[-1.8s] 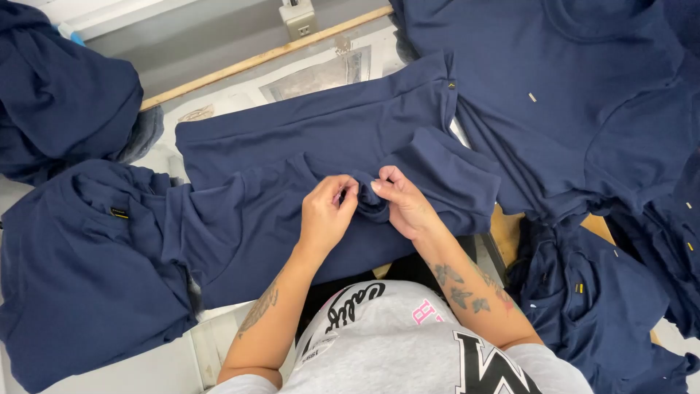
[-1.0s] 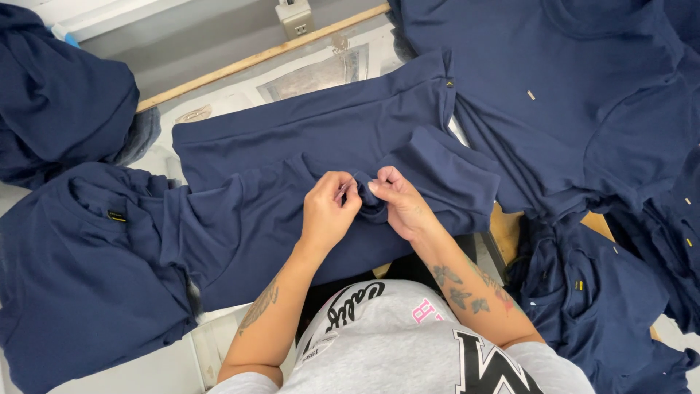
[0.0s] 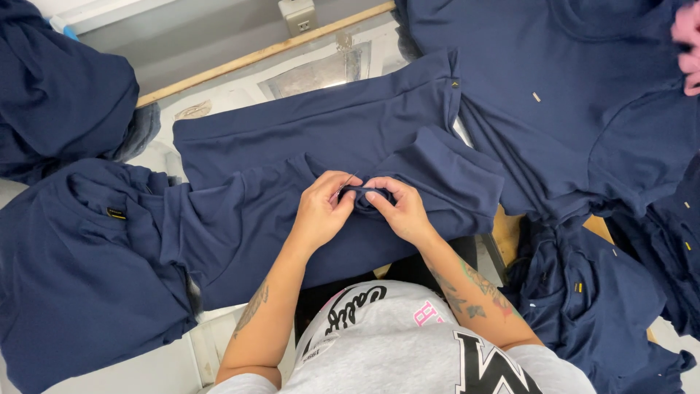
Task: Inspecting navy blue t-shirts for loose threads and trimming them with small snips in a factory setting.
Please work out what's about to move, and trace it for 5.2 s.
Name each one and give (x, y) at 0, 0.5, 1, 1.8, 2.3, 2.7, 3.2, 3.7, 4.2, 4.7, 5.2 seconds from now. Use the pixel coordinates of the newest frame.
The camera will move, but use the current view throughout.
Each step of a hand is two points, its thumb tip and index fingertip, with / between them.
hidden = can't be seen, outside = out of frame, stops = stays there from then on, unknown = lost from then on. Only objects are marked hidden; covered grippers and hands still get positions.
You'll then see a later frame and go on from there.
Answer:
small pink-handled thread snips: (339, 194) (343, 195) (355, 203) (359, 197) (361, 196) (363, 196) (363, 196) (365, 198) (341, 197) (349, 204) (356, 199)
left hand: (352, 194)/(358, 184) (356, 197)/(358, 187) (356, 208)/(355, 191) (356, 203)/(356, 189) (359, 204)/(359, 190) (358, 204)/(359, 190) (359, 204)/(360, 190) (361, 204)/(361, 190) (358, 202)/(345, 178) (365, 198)/(363, 194) (362, 198)/(361, 195)

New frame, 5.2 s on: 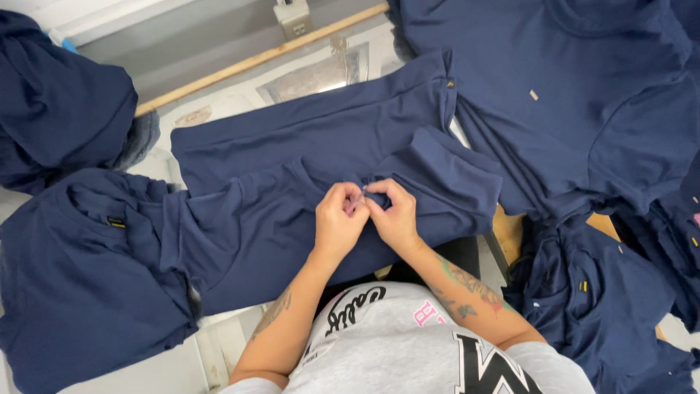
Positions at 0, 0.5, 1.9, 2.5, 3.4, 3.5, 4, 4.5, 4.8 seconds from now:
small pink-handled thread snips: (352, 202) (355, 203) (366, 195) (368, 196) (340, 198) (347, 199) (336, 189) (329, 191) (336, 200)
left hand: (359, 201)/(357, 198) (363, 199)/(364, 193) (362, 204)/(363, 187) (364, 203)/(366, 186) (357, 195)/(348, 174) (366, 200)/(359, 179) (347, 183)/(353, 160) (352, 193)/(347, 184) (352, 195)/(352, 192)
right hand: (364, 195)/(368, 191) (367, 195)/(371, 191) (367, 194)/(371, 187) (366, 198)/(371, 189) (367, 195)/(372, 186) (367, 197)/(371, 187) (371, 194)/(372, 183) (368, 183)/(366, 183) (372, 180)/(369, 185)

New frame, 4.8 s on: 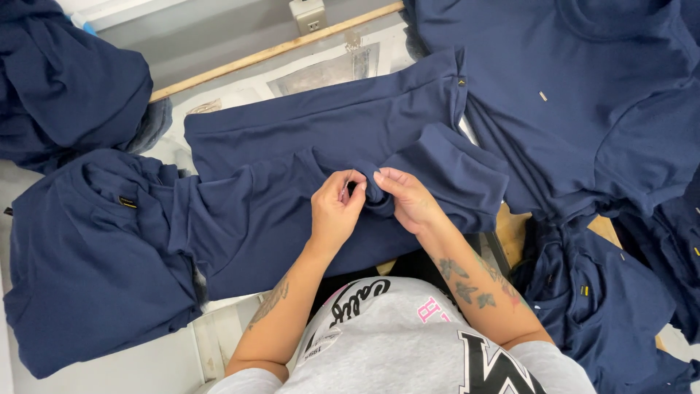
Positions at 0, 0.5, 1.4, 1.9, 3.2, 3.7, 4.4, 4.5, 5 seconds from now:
small pink-handled thread snips: (346, 190) (354, 191) (359, 188) (329, 169) (349, 178) (350, 179) (360, 193) stops
left hand: (361, 186)/(361, 183) (363, 185)/(363, 180) (371, 180)/(371, 178) (347, 167)/(348, 158) (365, 183)/(365, 178) (366, 183)/(365, 179) (355, 202)/(359, 186) stops
right hand: (380, 174)/(377, 179) (378, 175)/(381, 179) (383, 171)/(378, 174) (385, 174)/(374, 176) (373, 183)/(371, 176) (373, 186)/(371, 180) (370, 190)/(368, 184) stops

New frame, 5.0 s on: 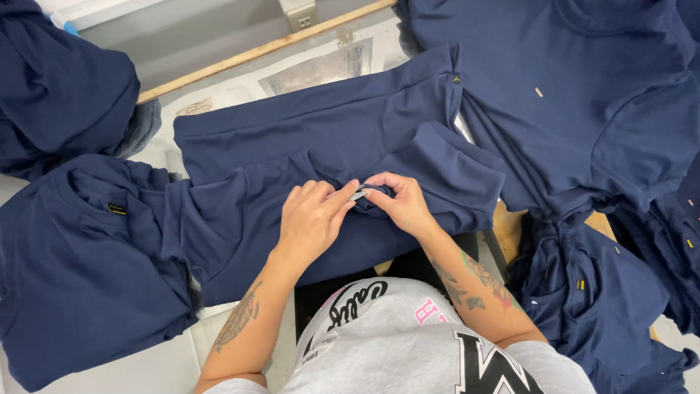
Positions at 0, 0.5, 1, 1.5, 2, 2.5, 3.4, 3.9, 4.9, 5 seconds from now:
left hand: (351, 204)/(356, 187) (357, 207)/(350, 184) (355, 189)/(358, 186) (358, 190)/(356, 188) (357, 189)/(359, 184) (359, 188)/(357, 185) (351, 195)/(355, 185) (359, 185)/(360, 181) (359, 192)/(361, 174) (360, 191)/(362, 174)

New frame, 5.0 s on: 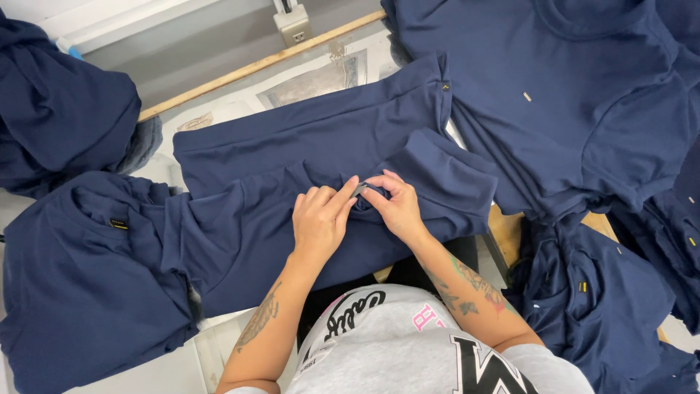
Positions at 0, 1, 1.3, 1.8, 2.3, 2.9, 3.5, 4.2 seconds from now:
small pink-handled thread snips: (358, 190) (333, 200) (340, 196) (341, 199) (342, 203) (341, 200) (344, 204) (338, 201)
left hand: (354, 199)/(355, 182) (357, 199)/(351, 170) (358, 197)/(354, 173) (381, 241)/(375, 253) (356, 198)/(357, 186) (354, 197)/(352, 194) (352, 200)/(352, 199) (352, 194)/(353, 190)
right hand: (361, 190)/(361, 186) (361, 193)/(361, 186) (364, 193)/(363, 183) (370, 188)/(367, 176) (359, 199)/(358, 188) (367, 191)/(368, 173) (373, 188)/(375, 176) (379, 183)/(379, 173)

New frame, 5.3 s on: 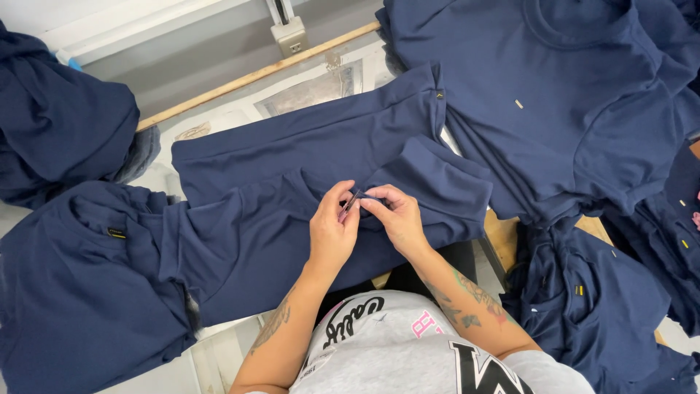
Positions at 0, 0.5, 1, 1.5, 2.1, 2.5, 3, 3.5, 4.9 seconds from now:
small pink-handled thread snips: (350, 204) (357, 206) (357, 212) (349, 212) (347, 209) (330, 199) (342, 217) (351, 218) (350, 207)
left hand: (355, 203)/(351, 183) (356, 214)/(355, 194) (357, 220)/(358, 202) (359, 208)/(359, 202) (354, 203)/(353, 203) (354, 206)/(354, 205) (364, 213)/(355, 208) (363, 213)/(362, 216) (348, 215)/(350, 197)

